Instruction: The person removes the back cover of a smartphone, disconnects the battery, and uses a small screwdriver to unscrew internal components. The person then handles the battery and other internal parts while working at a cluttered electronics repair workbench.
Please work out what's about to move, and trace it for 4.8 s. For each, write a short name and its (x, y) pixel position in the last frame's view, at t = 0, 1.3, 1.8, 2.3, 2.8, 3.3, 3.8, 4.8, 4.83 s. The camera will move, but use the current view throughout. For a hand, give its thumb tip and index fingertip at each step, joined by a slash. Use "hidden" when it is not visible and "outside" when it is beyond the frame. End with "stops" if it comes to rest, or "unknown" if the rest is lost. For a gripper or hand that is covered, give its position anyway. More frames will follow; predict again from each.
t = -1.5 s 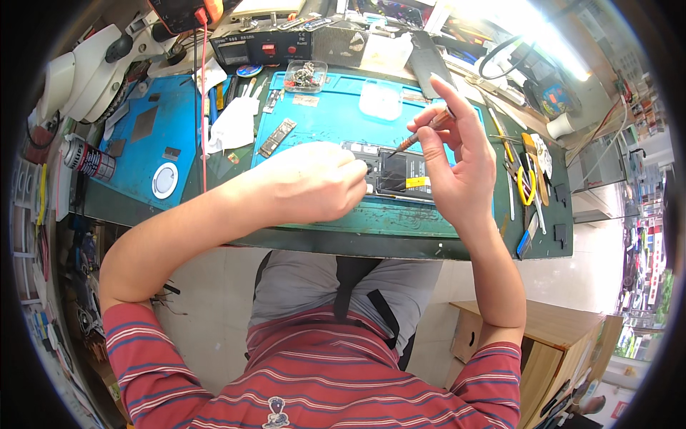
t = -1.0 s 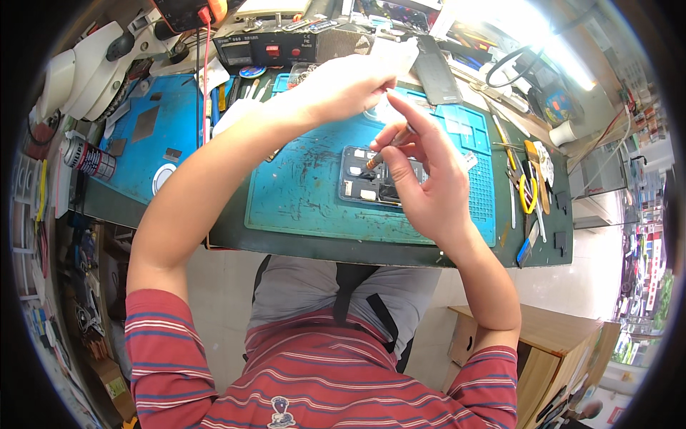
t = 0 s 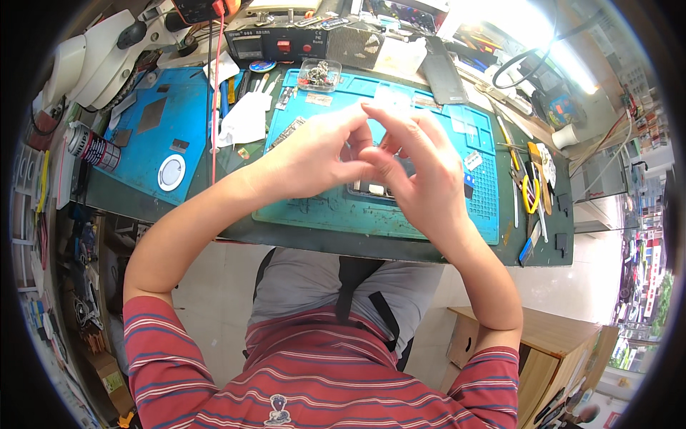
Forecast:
small precision screwdriver: (382, 144) (378, 145) (392, 143) (430, 136) (427, 146) (388, 148) (370, 145) stops
left hand: (360, 167)/(374, 133) (378, 177)/(379, 140) (365, 184)/(358, 162) (357, 176)/(353, 172) (366, 127)/(363, 119) (378, 98)/(397, 81) (358, 166)/(366, 144) (364, 172)/(367, 142) (364, 172)/(367, 141)
right hand: (387, 150)/(368, 101) (373, 158)/(361, 99) (392, 145)/(390, 84) (430, 133)/(442, 84) (429, 142)/(445, 90) (383, 154)/(385, 100) (364, 158)/(343, 115) (368, 155)/(353, 95) (370, 153)/(354, 94)

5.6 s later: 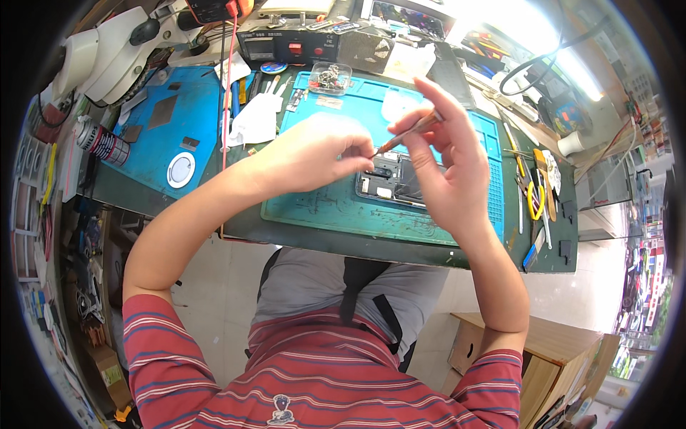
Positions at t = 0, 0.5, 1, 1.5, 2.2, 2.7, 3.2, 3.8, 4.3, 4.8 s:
small precision screwdriver: (405, 134) (399, 125) (387, 124) (381, 115) (394, 110) (414, 115) (435, 115) (464, 109) stops
left hand: (368, 171)/(363, 156) (395, 108)/(391, 105) (365, 135)/(386, 107) (375, 142)/(387, 115) (375, 140)/(379, 115) (360, 152)/(361, 147) (354, 151)/(346, 145) (346, 144)/(348, 137) (345, 153)/(349, 148) (351, 152)/(351, 148)
right hand: (411, 133)/(418, 78) (399, 125)/(403, 81) (387, 129)/(382, 76) (380, 124)/(366, 70) (388, 120)/(383, 65) (415, 115)/(419, 68) (438, 110)/(450, 68) (467, 103)/(487, 68) (466, 104)/(485, 68) (463, 105)/(479, 68)

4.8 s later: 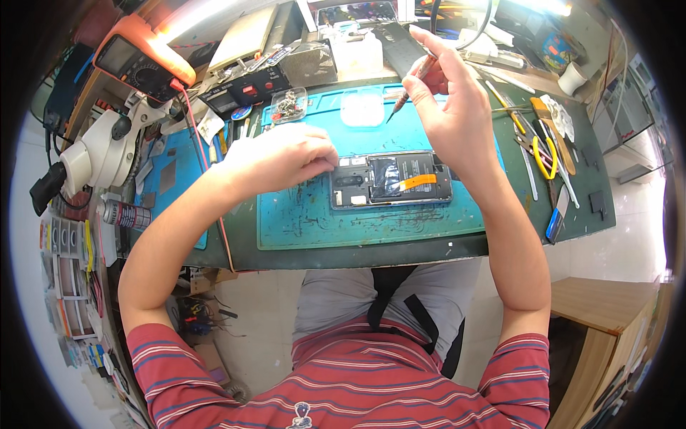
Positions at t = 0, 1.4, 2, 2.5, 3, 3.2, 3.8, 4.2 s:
small precision screwdriver: (409, 89) (460, 126) (450, 131) (436, 138) (427, 130) stops
opened smartphone with exposed battery: (390, 179) (390, 179) (369, 177) stops
left hand: (328, 168)/(328, 163) (356, 122)/(360, 106) (356, 209)/(371, 146) (358, 178)/(362, 125) (425, 157)/(423, 125) (417, 157)/(417, 125) (428, 157)/(420, 121) (424, 164)/(424, 125)
right hand: (412, 83)/(412, 37) (459, 126)/(451, 78) (446, 129)/(444, 78) (432, 138)/(425, 94) (426, 137)/(405, 94) (422, 137)/(399, 95) (423, 134)/(398, 92) (425, 141)/(403, 90)

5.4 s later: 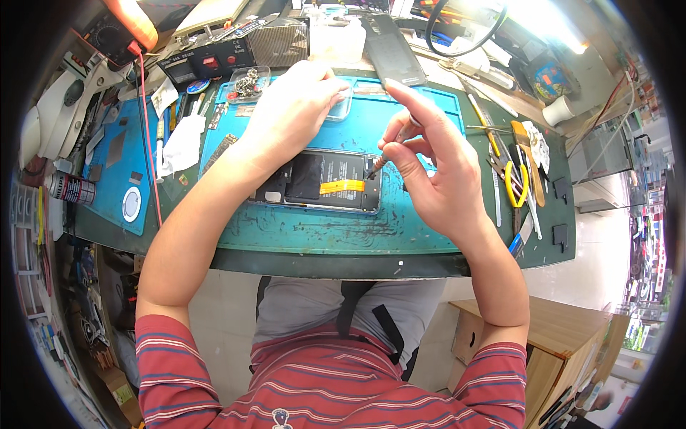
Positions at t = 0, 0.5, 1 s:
left hand: (335, 98)/(342, 87) (381, 170)/(385, 140) (380, 176)/(381, 142)
right hand: (387, 146)/(388, 87) (386, 148)/(370, 103) (391, 141)/(372, 95)

